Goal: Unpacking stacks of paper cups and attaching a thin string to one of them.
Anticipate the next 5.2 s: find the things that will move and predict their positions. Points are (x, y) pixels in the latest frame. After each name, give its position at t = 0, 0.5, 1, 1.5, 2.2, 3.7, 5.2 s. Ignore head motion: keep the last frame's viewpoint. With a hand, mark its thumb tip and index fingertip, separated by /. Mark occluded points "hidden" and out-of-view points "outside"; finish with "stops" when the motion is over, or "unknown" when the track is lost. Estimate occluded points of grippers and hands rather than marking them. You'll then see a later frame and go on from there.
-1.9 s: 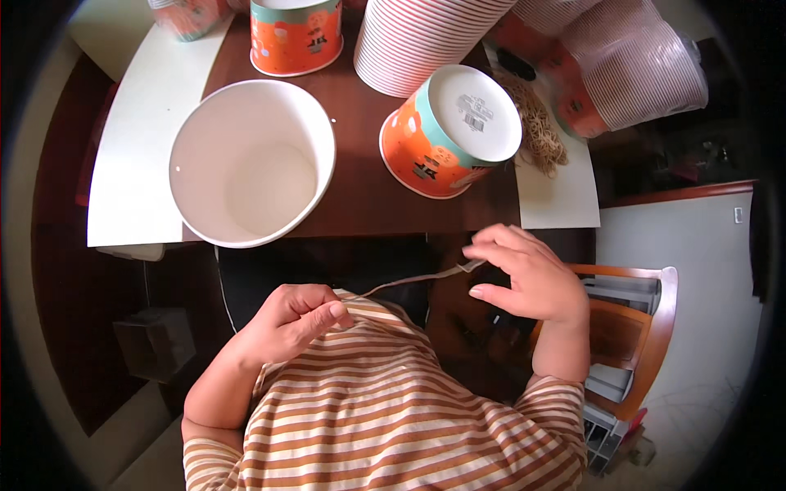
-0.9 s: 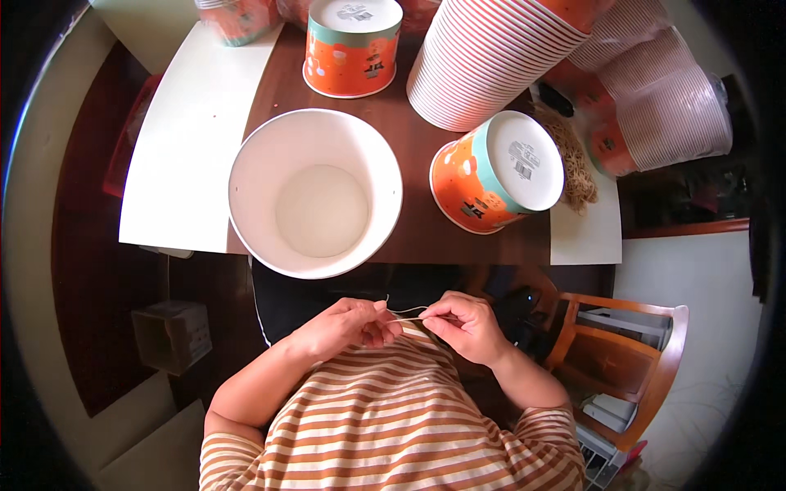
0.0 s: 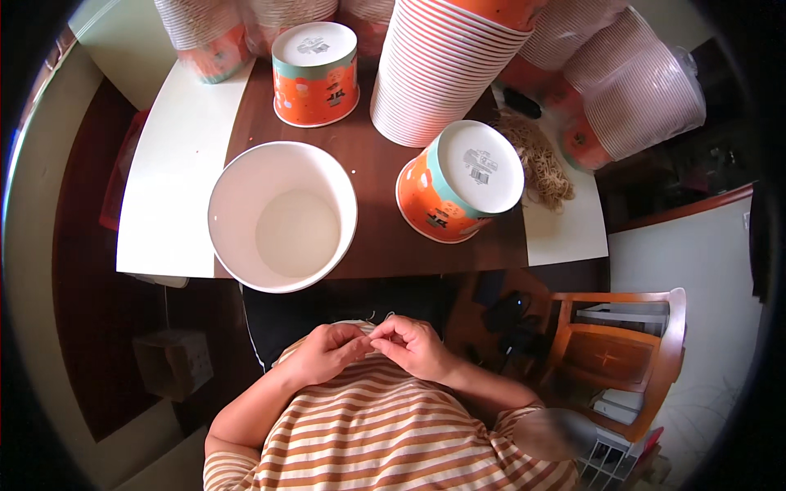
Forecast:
thin tan string: (376, 322) (384, 323) (379, 319) (380, 318) (375, 317) (366, 319) (268, 215)
left hand: (367, 340)/(371, 349) (353, 346)/(357, 353) (363, 352)/(365, 357) (366, 352)/(368, 353) (358, 348)/(361, 351) (353, 343)/(350, 340) (216, 249)/(216, 238)
right hand: (376, 341)/(372, 335) (474, 286)/(485, 285) (474, 275)/(501, 277) (478, 278)/(505, 279) (454, 308)/(459, 302) (361, 339)/(359, 335) (258, 219)/(265, 217)

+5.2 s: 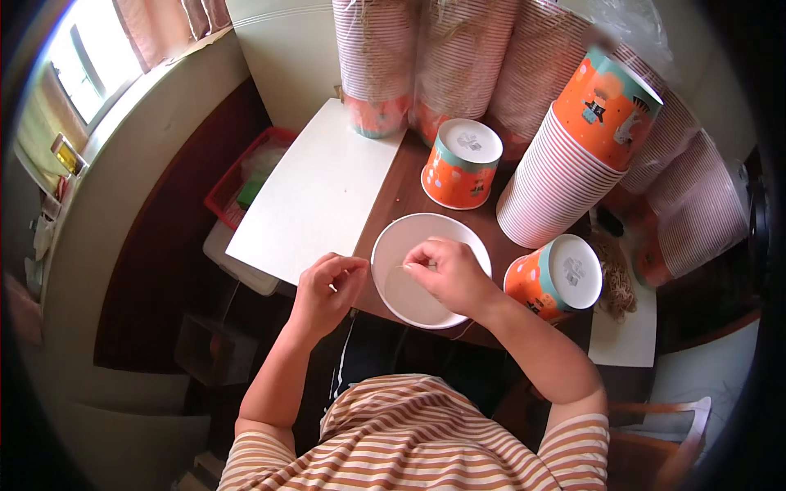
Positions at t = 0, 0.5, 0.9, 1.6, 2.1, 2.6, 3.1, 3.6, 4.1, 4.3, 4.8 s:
open orange paper cup with punched holes: (430, 271) (431, 274) (432, 273) (448, 274) (463, 273) (462, 273) (432, 265) (415, 259) stops
thin tan string: (418, 266) (385, 254) (379, 253) (416, 300) (414, 322) (426, 326) (425, 329) (415, 321) stops
left hand: (361, 276)/(364, 268) (367, 262)/(370, 252) (370, 263)/(374, 252) (365, 293)/(375, 304) (403, 344)/(403, 342) (408, 340)/(425, 320) (421, 334)/(422, 330) (411, 324)/(412, 329) (411, 330)/(407, 319) (408, 330)/(411, 319) (403, 333)/(407, 321)
right hand: (410, 267)/(413, 266) (394, 253)/(395, 253) (387, 253)/(389, 252) (429, 332)/(427, 324) (418, 343)/(422, 339) (417, 345)/(421, 341) (433, 333)/(436, 331) (422, 321)/(415, 315) stops

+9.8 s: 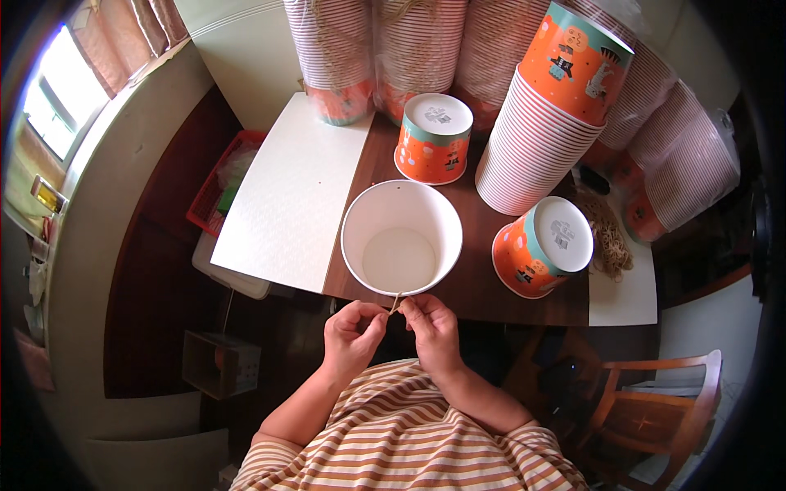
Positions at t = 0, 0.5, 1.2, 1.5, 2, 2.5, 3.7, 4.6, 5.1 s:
open orange paper cup with punched holes: (402, 239) (403, 237) (404, 238) (404, 231) (403, 230) (402, 227) (428, 212) stops
thin tan string: (394, 307) (396, 309) (397, 315) (401, 315) (403, 315) (403, 315) (441, 300) stops
left hand: (383, 315)/(384, 316) (389, 326)/(391, 325) (392, 325)/(393, 328) (396, 334)/(397, 336) (401, 332)/(400, 337) (403, 331)/(402, 337) (382, 339)/(405, 355) (393, 345)/(397, 356) (395, 342)/(398, 350)
right hand: (405, 301)/(400, 304) (402, 313)/(395, 312) (398, 305)/(395, 306) (407, 289)/(401, 293) (405, 286)/(401, 288) (403, 281)/(400, 286) (415, 341)/(419, 339) (400, 356)/(393, 339) (404, 347)/(404, 339)

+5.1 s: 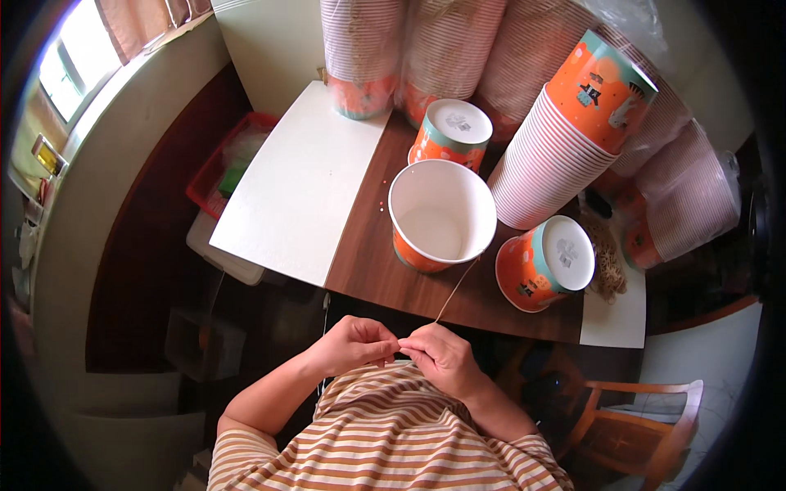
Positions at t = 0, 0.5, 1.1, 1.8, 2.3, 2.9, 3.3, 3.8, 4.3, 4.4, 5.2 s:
open orange paper cup with punched holes: (441, 216) (441, 216) (440, 222) (455, 259) (455, 259) (456, 260) (456, 263) (452, 265) (439, 258) stops
thin tan string: (447, 303) (451, 298) (449, 295) (407, 265) (401, 263) (396, 263) (403, 272) (412, 309) (406, 319) stops
left hand: (395, 343)/(396, 351) (395, 338)/(393, 333) (396, 191)/(394, 177) (381, 275)/(382, 263) (385, 274)/(387, 265) (389, 273)/(390, 263) (388, 276)/(387, 279) (393, 318)/(396, 321) (400, 332)/(402, 335) (402, 335)/(403, 335) (407, 339)/(406, 334)
right hand: (404, 349)/(406, 341) (410, 336)/(411, 331) (446, 299)/(450, 298) (414, 261)/(416, 260) (409, 258)/(409, 258) (407, 259)/(407, 262) (414, 274)/(411, 260) (422, 342)/(424, 335) (417, 338)/(422, 334) stops

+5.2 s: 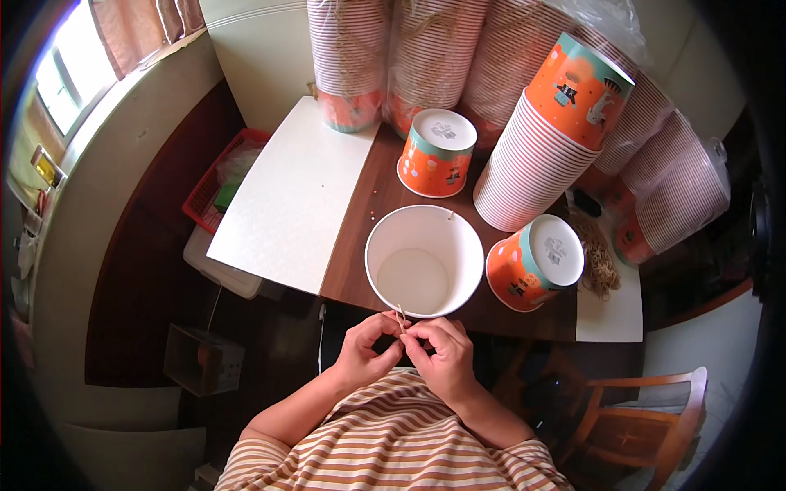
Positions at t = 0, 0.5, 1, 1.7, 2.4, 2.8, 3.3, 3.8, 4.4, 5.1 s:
thin tan string: (402, 322) (401, 318) (402, 317) (406, 324) (408, 322) (410, 321) (416, 325) (415, 324) (419, 328) (424, 334)
left hand: (401, 341)/(400, 336) (398, 338)/(399, 331) (390, 318)/(398, 316) (402, 337)/(400, 314) (404, 333)/(406, 323) (404, 333)/(408, 322) (405, 334)/(412, 319) (407, 331)/(410, 324) (413, 329)/(414, 315) (417, 320)/(424, 309)
right hand: (406, 336)/(413, 333) (404, 338)/(411, 325) (402, 336)/(407, 325) (411, 336)/(416, 335) (413, 341)/(418, 337) (415, 338)/(417, 335) (416, 342)/(415, 338) (417, 342)/(420, 343) (427, 344)/(428, 337) (436, 345)/(438, 339)

